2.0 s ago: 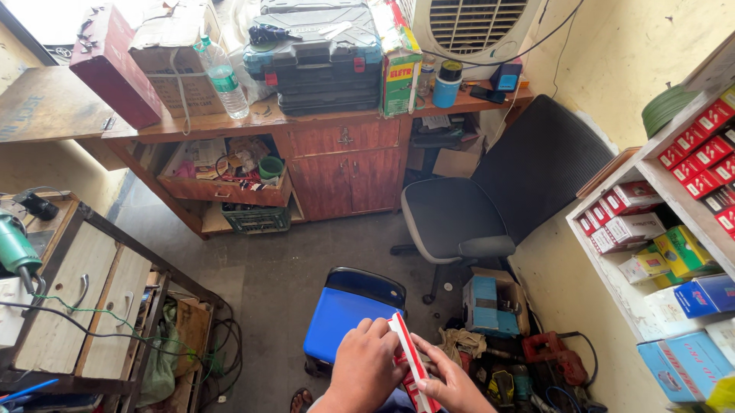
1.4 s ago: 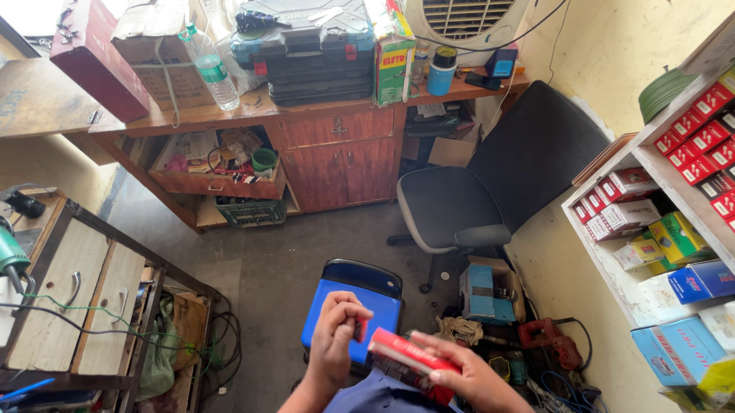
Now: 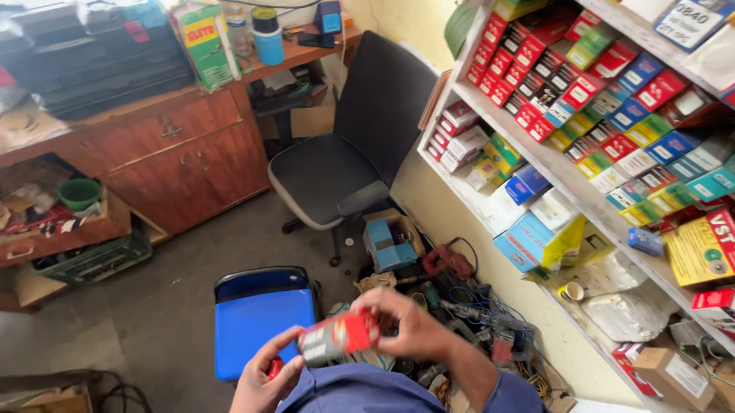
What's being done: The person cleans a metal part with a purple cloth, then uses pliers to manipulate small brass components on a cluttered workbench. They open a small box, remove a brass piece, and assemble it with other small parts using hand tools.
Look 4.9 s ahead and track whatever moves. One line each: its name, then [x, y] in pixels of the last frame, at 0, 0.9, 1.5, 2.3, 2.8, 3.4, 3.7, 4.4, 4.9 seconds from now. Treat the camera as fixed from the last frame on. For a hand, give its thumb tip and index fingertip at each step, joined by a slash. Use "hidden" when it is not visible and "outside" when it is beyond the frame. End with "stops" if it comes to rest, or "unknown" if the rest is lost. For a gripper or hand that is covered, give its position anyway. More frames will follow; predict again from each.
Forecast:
small red box: [273, 368] [261, 383] outside outside hidden hidden hidden hidden hidden
left hand: [304, 355]/[303, 328] [269, 390]/[264, 359] outside unknown
right hand: [367, 338]/[354, 309] [498, 68]/[495, 44] outside outside unknown

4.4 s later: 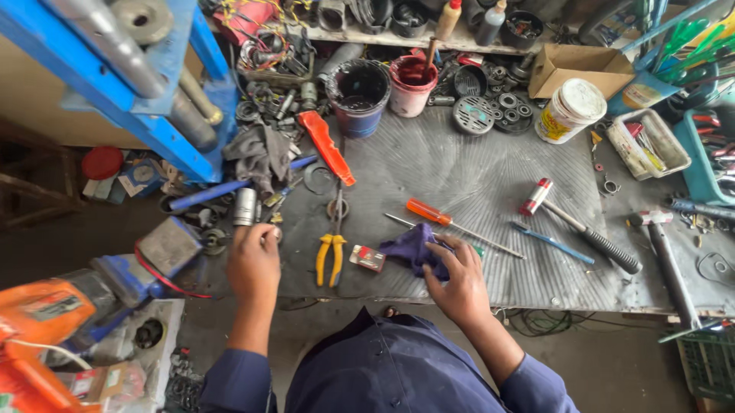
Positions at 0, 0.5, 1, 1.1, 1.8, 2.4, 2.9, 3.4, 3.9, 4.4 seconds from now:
small brass holder: hidden [441, 291] [452, 302] [455, 303] [453, 302] [458, 300] [462, 305] [461, 309] [460, 312] [460, 300]
left hand: [278, 229]/[274, 228] [434, 302]/[434, 291] [446, 307]/[444, 293] [450, 311]/[449, 297] [446, 308]/[455, 300] [456, 308]/[455, 299] [462, 314]/[463, 304] [461, 317]/[458, 306] [461, 318]/[458, 308] [459, 305]/[460, 295]
right hand: [429, 270]/[432, 245] [442, 305]/[430, 280] [461, 315]/[455, 288] [460, 315]/[455, 288] [459, 312]/[447, 293] [461, 311]/[451, 291] [466, 315]/[455, 299] [464, 318]/[451, 304] [462, 319]/[451, 306] [463, 312]/[455, 294]

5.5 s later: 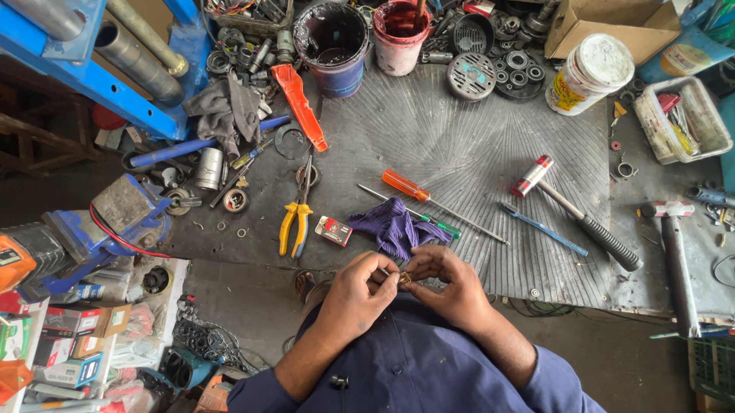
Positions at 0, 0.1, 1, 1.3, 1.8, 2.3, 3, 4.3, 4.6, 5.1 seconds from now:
yellow-handled pliers: [299, 213] [299, 213] [299, 213] [299, 213] [298, 209] [281, 258] [263, 272] [273, 289] [282, 290] [280, 281]
small brass holder: [404, 278] [405, 277] [402, 279] [398, 282] [401, 273] [364, 250] [333, 249] [335, 263] [332, 264] [347, 263]
left hand: [397, 278]/[394, 271] [396, 277]/[397, 268] [394, 282]/[389, 277] [391, 284]/[387, 277] [316, 240]/[283, 197] [295, 269]/[295, 240] [272, 291]/[280, 258] [287, 305]/[292, 280] [298, 304]/[302, 281] [292, 299]/[299, 276]
right hand: [408, 286]/[414, 249] [407, 285]/[414, 246] [407, 287]/[400, 261] [401, 292]/[391, 273] [404, 282]/[401, 265] [361, 263]/[367, 243] [326, 262]/[332, 238] [328, 273]/[327, 265] [333, 271]/[330, 258] [337, 278]/[343, 250]

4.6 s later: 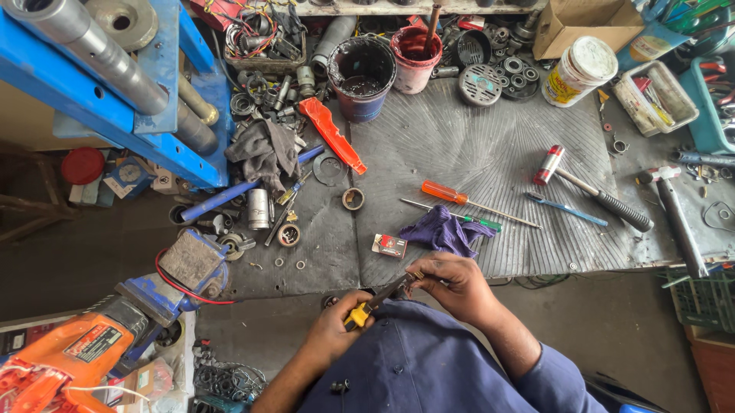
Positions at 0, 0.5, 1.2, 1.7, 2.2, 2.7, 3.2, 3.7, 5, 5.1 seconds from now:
yellow-handled pliers: [363, 311] [361, 303] [365, 303] [368, 303] [346, 285] [361, 275] [353, 280] [331, 295] [268, 332] [269, 328]
small brass holder: [413, 276] [416, 274] [414, 266] [421, 266] [425, 260] [426, 260] [432, 246] [405, 247] [397, 210] [397, 210]
left hand: [375, 321]/[371, 299] [371, 317]/[369, 294] [373, 315]/[370, 293] [377, 316]/[373, 298] [356, 296]/[351, 280] [371, 289]/[364, 251] [359, 294]/[354, 274] [339, 311]/[334, 294] [284, 343]/[281, 317] [286, 337]/[283, 311]
right hand: [415, 283]/[411, 271] [411, 288]/[408, 262] [416, 275]/[409, 255] [418, 270]/[417, 257] [425, 266]/[421, 248] [426, 267]/[423, 247] [432, 252]/[430, 237] [407, 254]/[401, 243] [293, 224]/[282, 214] [295, 222]/[289, 212]

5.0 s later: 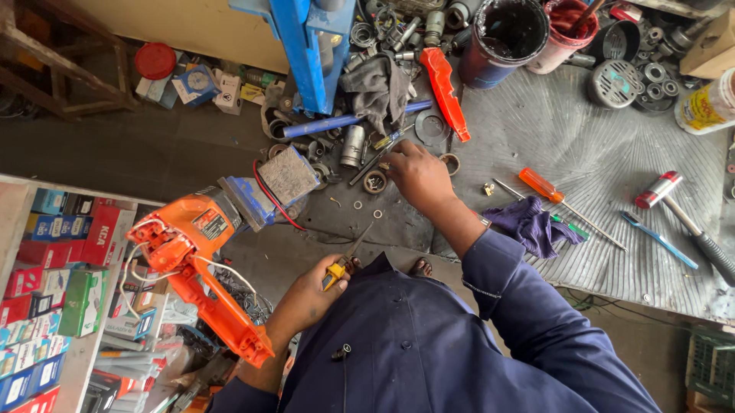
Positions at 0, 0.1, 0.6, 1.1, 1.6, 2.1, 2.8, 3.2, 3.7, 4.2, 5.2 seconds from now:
yellow-handled pliers: [339, 267] [342, 264] [406, 237] [484, 245] [527, 268] [503, 260] [502, 266] [502, 270] [514, 293] [513, 297] [412, 240]
small brass holder: hidden [393, 167] [455, 233] [519, 249] [544, 255] [566, 260] [563, 264] [560, 266] [606, 264] [599, 256] [559, 256]
left hand: [347, 283]/[345, 258] [350, 278]/[350, 253] [430, 257]/[424, 230] [514, 255]/[511, 230] [534, 274]/[564, 251] [505, 269]/[539, 247] [499, 280]/[543, 252] [503, 286]/[543, 258] [538, 300]/[534, 280] [536, 306]/[529, 285] [446, 251]/[432, 226]
right hand: [388, 172]/[381, 158] [390, 170]/[388, 159] [464, 240]/[464, 228] [517, 264]/[514, 239] [551, 266]/[549, 252] [566, 269]/[571, 254] [564, 272]/[567, 252] [560, 276]/[564, 257] [609, 275]/[591, 268] [607, 262]/[586, 255] [567, 264]/[548, 253]

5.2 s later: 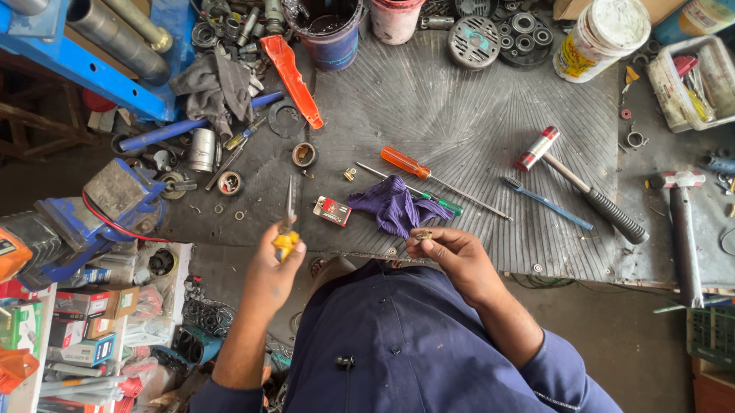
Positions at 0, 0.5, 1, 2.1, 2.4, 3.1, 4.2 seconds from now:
small red box: [332, 211] [332, 211] [332, 211] [333, 206] [338, 205] [337, 176] [337, 176]
yellow-handled pliers: [286, 237] [257, 203] stops
purple cloth: [394, 204] [394, 204] [394, 204] [394, 204] [394, 204] [394, 204] [421, 214]
small brass holder: [421, 235] [409, 243] [382, 233] [351, 258] [368, 244] [415, 229] [466, 230]
left hand: [303, 245]/[292, 220] [289, 217]/[281, 192] [311, 200]/[305, 194] [323, 214]/[324, 206] [331, 212]/[326, 205] [362, 219]/[365, 205] [415, 191]/[410, 174]
right hand: [427, 243]/[414, 234] [407, 254]/[400, 236] [380, 241]/[376, 228] [351, 265]/[338, 250] [368, 248]/[356, 236] [417, 241]/[414, 229] [465, 240]/[458, 228]

